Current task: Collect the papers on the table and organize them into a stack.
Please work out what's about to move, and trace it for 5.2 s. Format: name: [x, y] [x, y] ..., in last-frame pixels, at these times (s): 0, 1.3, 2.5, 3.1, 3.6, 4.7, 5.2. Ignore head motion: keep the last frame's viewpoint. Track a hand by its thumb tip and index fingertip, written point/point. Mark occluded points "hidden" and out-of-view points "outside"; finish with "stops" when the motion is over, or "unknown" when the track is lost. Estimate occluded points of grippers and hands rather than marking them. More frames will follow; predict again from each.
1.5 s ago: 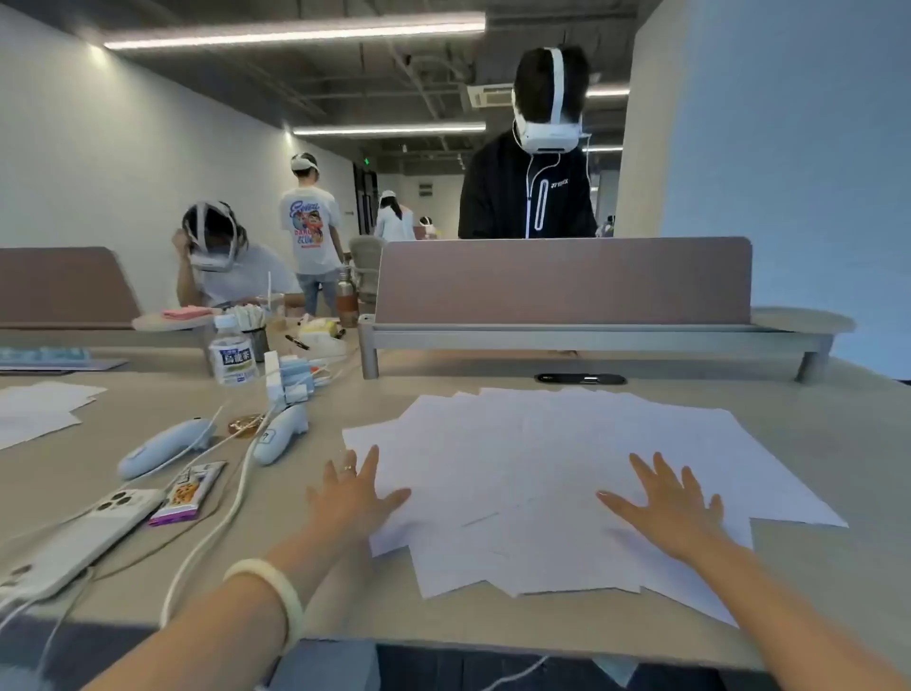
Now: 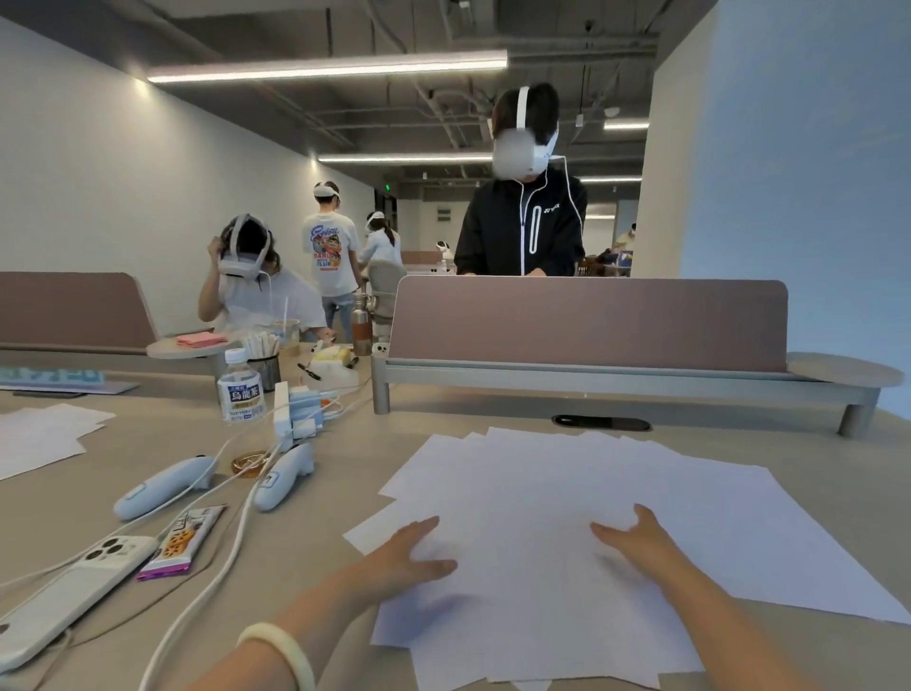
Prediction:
first stack of white papers: [520, 577] [518, 564] [504, 459] [516, 462] [525, 488] [462, 402] [551, 433]
left hand: [461, 557]/[441, 511] [452, 557]/[446, 537] [432, 481]/[427, 444] [446, 477]/[443, 449] [473, 505]/[448, 470] [331, 410]/[334, 385] [450, 409]/[450, 391]
right hand: [587, 525]/[636, 504] [539, 546]/[568, 512] [617, 499]/[609, 482] [628, 435]/[625, 451] [637, 431]/[636, 439] [753, 429]/[750, 424] [688, 422]/[685, 424]

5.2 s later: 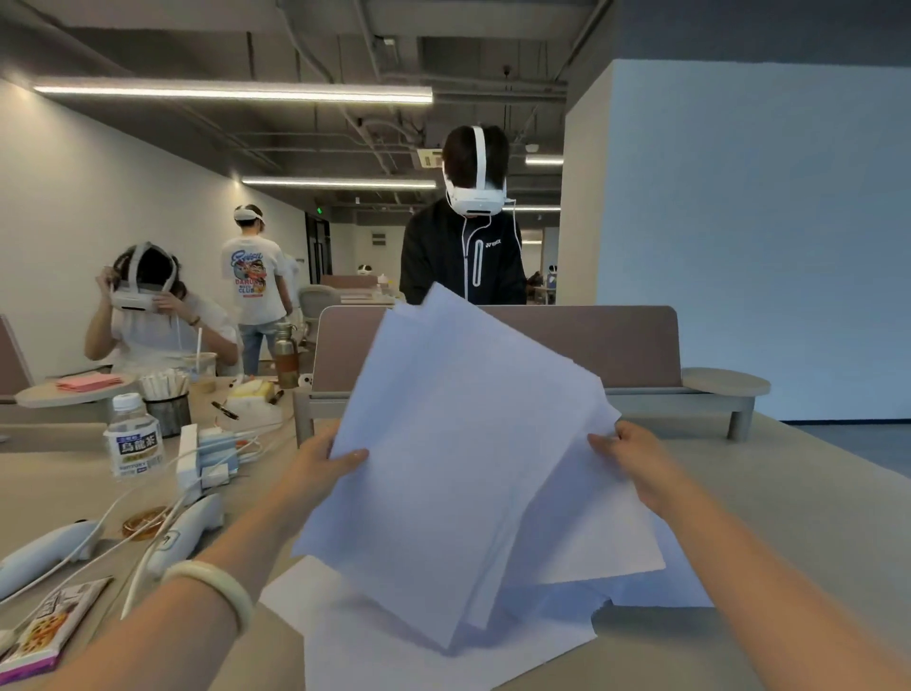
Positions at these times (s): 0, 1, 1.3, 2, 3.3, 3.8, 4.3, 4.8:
first stack of white papers: [470, 463] [454, 485] [430, 484] [417, 475] [424, 453] [419, 450] [418, 454] [435, 447]
left hand: [367, 447]/[368, 428] [385, 491]/[381, 473] [359, 494]/[357, 484] [375, 502]/[362, 474] [360, 487]/[350, 466] [353, 512]/[351, 497] [357, 546]/[360, 522] [377, 551]/[375, 528]
right hand: [594, 443]/[591, 445] [516, 398]/[499, 396] [581, 418]/[553, 425] [459, 465]/[469, 434] [480, 479]/[486, 463] [482, 508]/[484, 491] [483, 543]/[479, 522] [509, 544]/[498, 521]

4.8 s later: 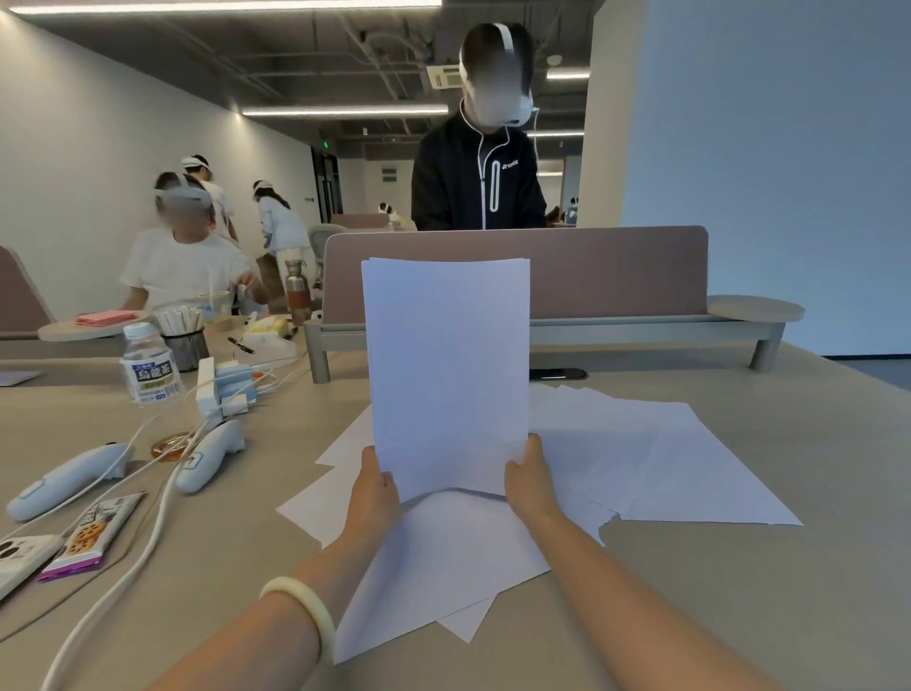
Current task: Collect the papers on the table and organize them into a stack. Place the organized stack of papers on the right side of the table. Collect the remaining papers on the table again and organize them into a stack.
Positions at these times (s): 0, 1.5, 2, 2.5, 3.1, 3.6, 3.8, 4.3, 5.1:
first stack of white papers: [448, 376] outside outside [823, 458] stops
second stack of white papers: hidden hidden hidden hidden hidden [428, 518] [431, 518] [444, 515] [446, 510]
left hand: [391, 469]/[389, 449] outside outside/[888, 485] [758, 474]/[724, 418] [378, 499]/[339, 470] [348, 496]/[337, 491] [358, 502]/[335, 493] [391, 502]/[340, 477] [407, 520]/[382, 474]
right hand: [520, 464]/[511, 443] outside outside [843, 469]/[838, 442] [504, 484]/[535, 449] [441, 515]/[459, 469] [440, 524]/[474, 483] [512, 486]/[551, 455] [505, 461]/[541, 432]

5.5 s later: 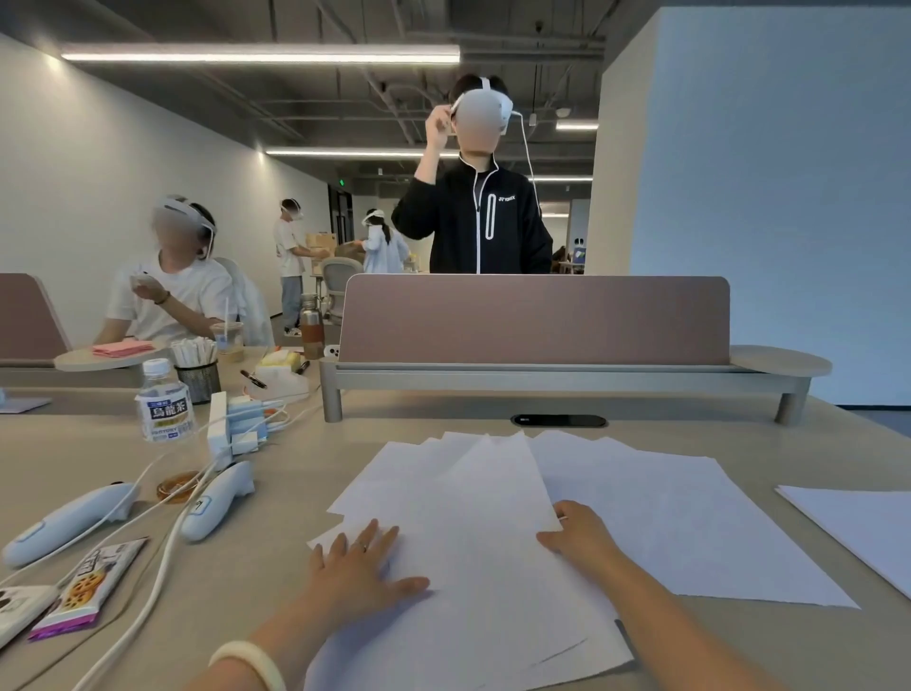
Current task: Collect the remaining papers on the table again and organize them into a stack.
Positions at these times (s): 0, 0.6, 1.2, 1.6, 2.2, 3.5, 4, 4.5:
second stack of white papers: [470, 570] [487, 525] [480, 504] [469, 484] [503, 540] [499, 555] [474, 444] [483, 435]
left hand: [428, 579]/[395, 519] [388, 503]/[384, 492] [367, 485]/[367, 477] [366, 489]/[366, 480] [467, 581]/[470, 545] [420, 547]/[428, 554] [416, 449]/[400, 429] [403, 441]/[407, 438]
right hand: [539, 535]/[544, 529] [580, 500]/[582, 493] [586, 526]/[586, 528] [568, 534]/[564, 533] [542, 551]/[543, 550] [556, 556]/[551, 545] [529, 458]/[529, 430] [532, 442]/[539, 418]

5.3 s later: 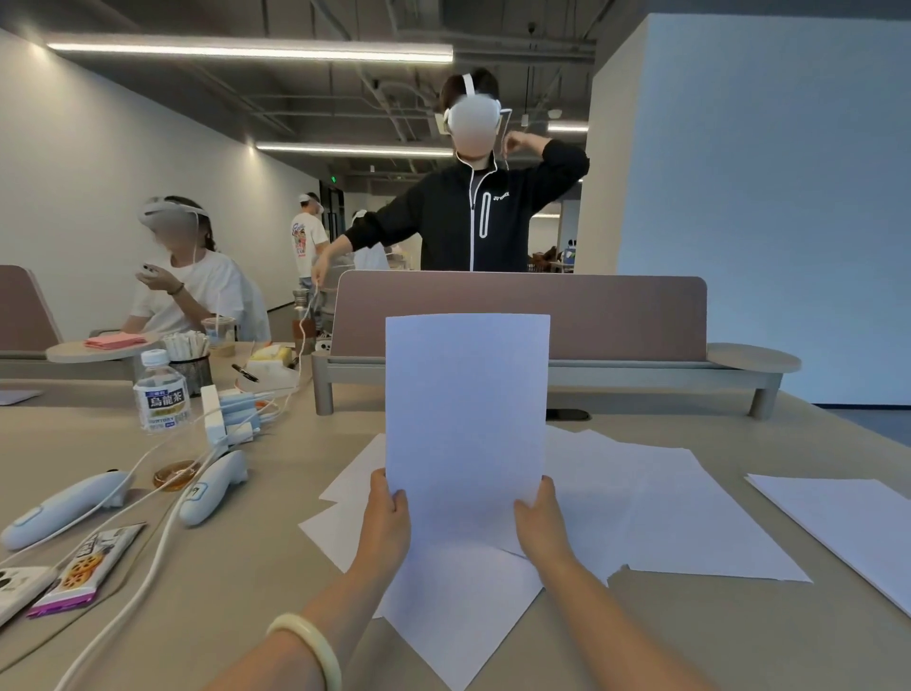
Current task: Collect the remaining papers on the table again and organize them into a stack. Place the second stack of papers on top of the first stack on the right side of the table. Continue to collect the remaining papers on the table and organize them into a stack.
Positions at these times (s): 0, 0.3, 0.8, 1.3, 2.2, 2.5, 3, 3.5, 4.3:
second stack of white papers: [465, 427] [468, 427] [554, 436] [828, 512] outside [908, 569] [902, 567] [851, 527] [851, 527]
left hand: [399, 486]/[403, 473] [396, 497]/[403, 491] [497, 491]/[520, 489] [782, 549]/[778, 511] outside/[860, 534] [906, 589]/[854, 545] outside/[849, 538] [846, 533]/[790, 477] [416, 568]/[357, 528]
right hand: [526, 505]/[520, 484] [536, 511]/[524, 487] [654, 499]/[641, 466] outside outside outside outside outside [504, 517]/[526, 485]

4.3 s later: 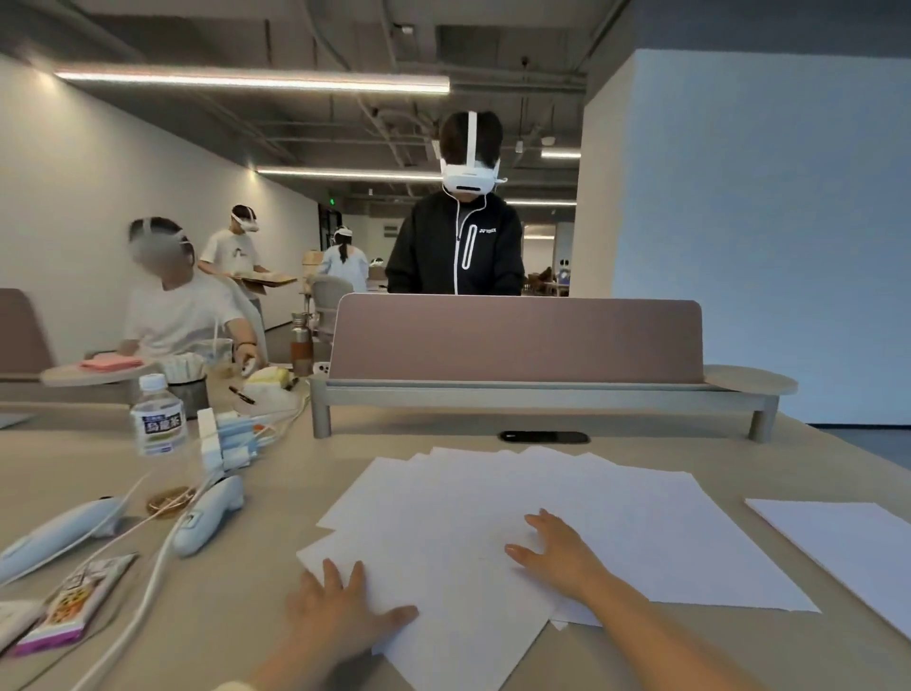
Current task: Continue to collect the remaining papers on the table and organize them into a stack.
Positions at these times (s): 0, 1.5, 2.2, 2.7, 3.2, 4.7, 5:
third stack of white papers: [448, 577] [446, 578] [438, 536] [419, 520] [407, 490] [432, 461] [431, 461]
left hand: [415, 600]/[354, 557] [404, 543]/[362, 518] [370, 531]/[364, 505] [371, 512]/[362, 489] [358, 478]/[348, 447] [368, 528]/[366, 511] [365, 543]/[369, 520]
right hand: [505, 546]/[526, 512] [490, 594]/[515, 534] [573, 533]/[607, 509] [512, 517]/[523, 513] [469, 482]/[473, 466] [489, 537]/[492, 511] [492, 555]/[493, 525]

